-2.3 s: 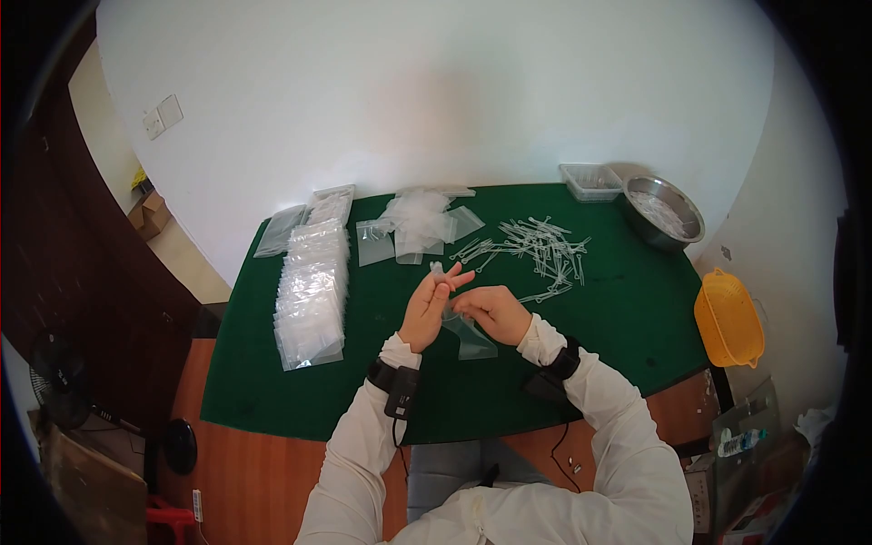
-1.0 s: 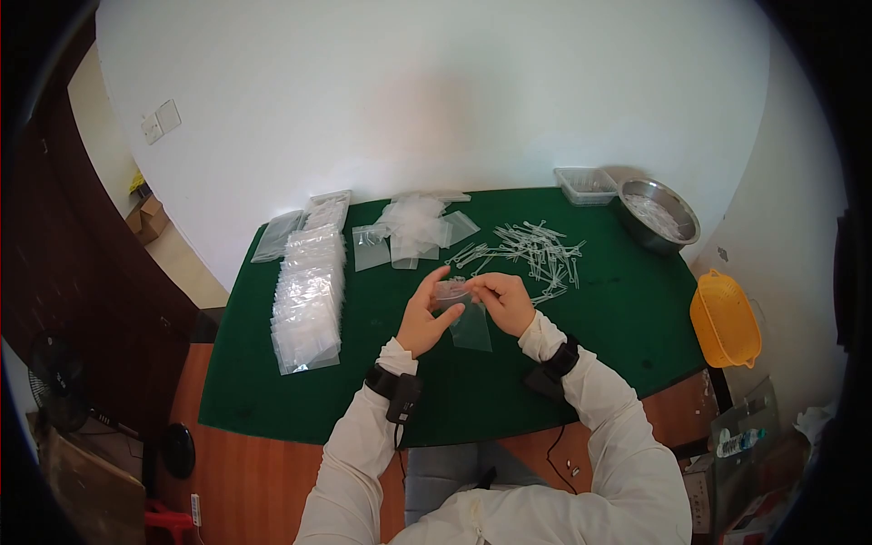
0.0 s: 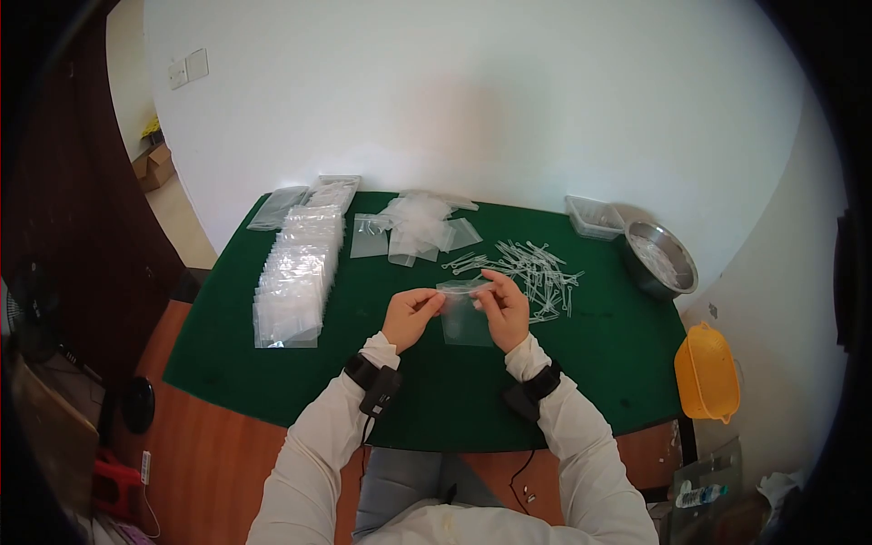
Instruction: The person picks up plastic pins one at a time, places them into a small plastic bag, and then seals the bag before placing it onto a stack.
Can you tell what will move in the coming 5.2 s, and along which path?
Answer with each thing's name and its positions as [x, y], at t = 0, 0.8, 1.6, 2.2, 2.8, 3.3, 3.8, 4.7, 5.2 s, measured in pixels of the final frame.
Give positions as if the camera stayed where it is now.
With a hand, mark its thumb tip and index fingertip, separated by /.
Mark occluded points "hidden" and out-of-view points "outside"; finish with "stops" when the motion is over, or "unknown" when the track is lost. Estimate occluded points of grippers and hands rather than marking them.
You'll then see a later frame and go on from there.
small clear zip bag of pins: [466, 312] [458, 310] [457, 316] [463, 320] [470, 334] [463, 339] [454, 330] [457, 342] [456, 340]
left hand: [440, 298]/[446, 299] [448, 311]/[449, 302] [437, 301]/[443, 296] [454, 313]/[458, 314] [465, 338]/[467, 343] [451, 309]/[454, 309] [440, 303]/[442, 302] [443, 316]/[443, 313] [440, 313]/[440, 310]
right hand: [481, 293]/[481, 276] [461, 309]/[460, 306] unknown

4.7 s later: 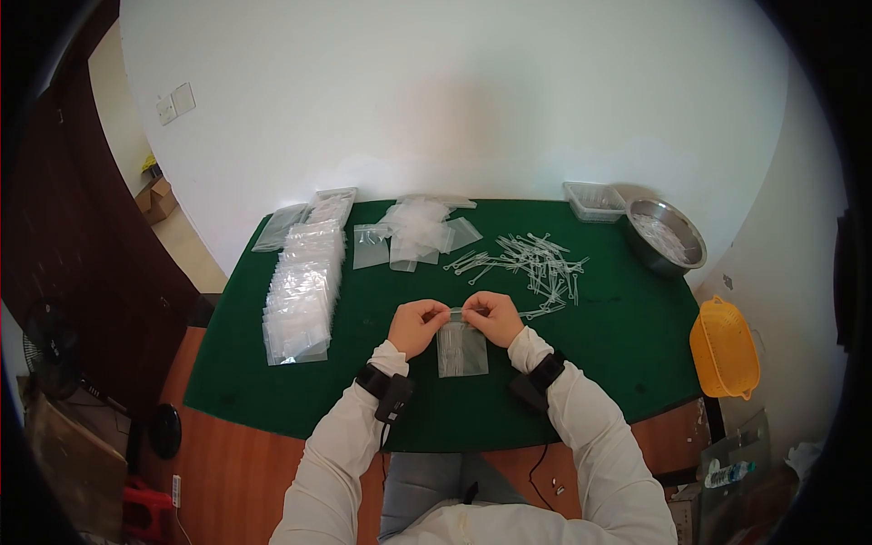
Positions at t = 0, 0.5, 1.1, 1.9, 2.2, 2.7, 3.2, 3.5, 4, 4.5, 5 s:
small clear zip bag of pins: [462, 342] [459, 340] [461, 348] [463, 336] [459, 348] [464, 354] [461, 343] [463, 340] [445, 307] [411, 324] [285, 352]
left hand: [446, 317]/[446, 314] [442, 315]/[442, 312] [450, 316]/[448, 311] [428, 309]/[424, 308] [449, 318]/[445, 315] [449, 321]/[444, 319] [446, 313]/[443, 309] [443, 315]/[439, 315] [422, 294]/[424, 297] [383, 324]/[387, 326] [278, 361]/[265, 351]
right hand: [466, 314]/[466, 312] [478, 303]/[479, 298] [467, 315]/[466, 313] [472, 311]/[474, 308] [467, 316]/[467, 312] [462, 317]/[463, 313] [468, 313]/[469, 311] [472, 308]/[474, 307] [469, 307]/[470, 298] [438, 334]/[439, 327] [319, 349]/[326, 345]

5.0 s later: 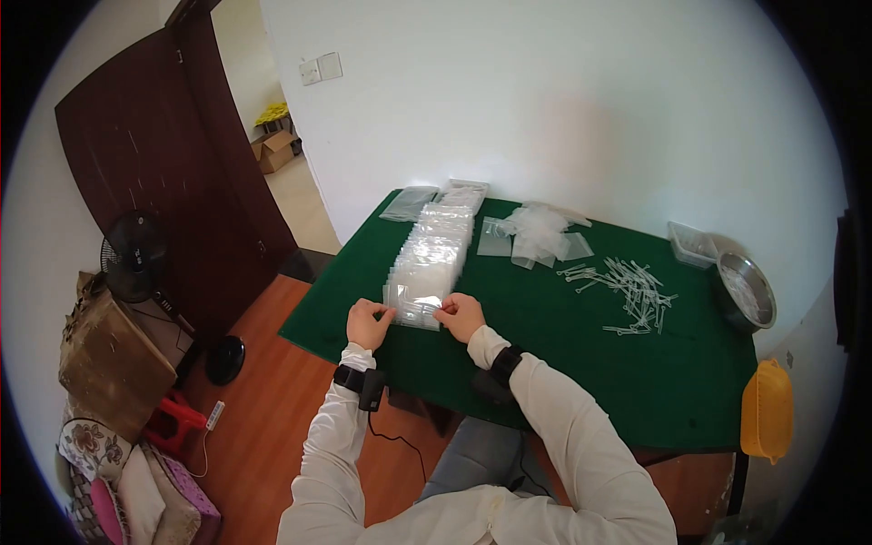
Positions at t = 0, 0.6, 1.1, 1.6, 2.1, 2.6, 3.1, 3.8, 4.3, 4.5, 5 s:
clear plastic loop pin: hidden hidden hidden hidden hidden [648, 318] [609, 322] [572, 290] [549, 292] stops
left hand: [394, 316]/[383, 305] [409, 326]/[376, 284] [412, 320]/[383, 277] [555, 313]/[557, 288] [557, 306]/[556, 304] [561, 310]/[560, 307] unknown
right hand: [436, 315]/[443, 312] [440, 318]/[459, 286] [586, 297]/[599, 273] [671, 305]/[673, 301] [652, 319]/[656, 321] [654, 322]/[654, 319] [614, 334]/[613, 328] [587, 292]/[588, 292] [558, 308]/[557, 310] stops

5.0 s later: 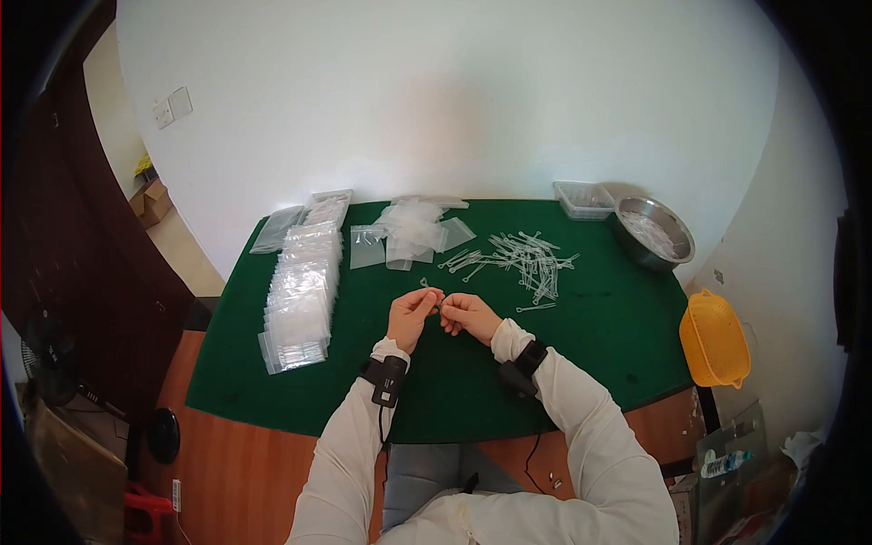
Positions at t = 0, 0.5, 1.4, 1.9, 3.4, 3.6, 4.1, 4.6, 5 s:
clear plastic loop pin: [432, 294] [419, 288] [429, 295] [436, 301] [447, 303] [449, 305] [427, 295] stops
clear plastic loop pin: hidden hidden [502, 304] [510, 284] [451, 305] [451, 307] [427, 295] stops
left hand: [431, 294]/[439, 291] [416, 285]/[424, 283] [429, 290]/[436, 290] [436, 298]/[441, 294] [447, 307]/[452, 301] [448, 309]/[455, 303] [427, 293]/[432, 290] stops
right hand: [444, 310]/[443, 315] [468, 264]/[456, 254] [517, 303]/[513, 300] [515, 297]/[515, 296] [457, 317]/[459, 321] [456, 319]/[458, 322] [514, 287]/[516, 287] stops

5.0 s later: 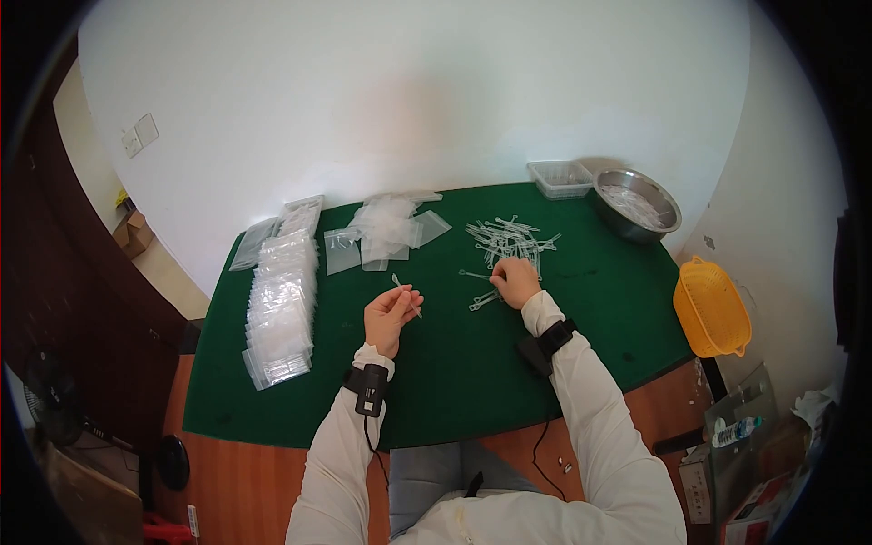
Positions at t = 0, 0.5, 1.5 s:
clear plastic loop pin: [406, 294] [410, 294] [423, 298]
clear plastic loop pin: [406, 294] [410, 294] [423, 298]
clear plastic loop pin: [477, 275] [425, 289] [427, 300]
left hand: [405, 294]/[410, 288] [405, 294]/[412, 287] [424, 303]/[429, 293]
right hand: [495, 280]/[498, 278] [443, 303]/[447, 309] [437, 312]/[440, 317]

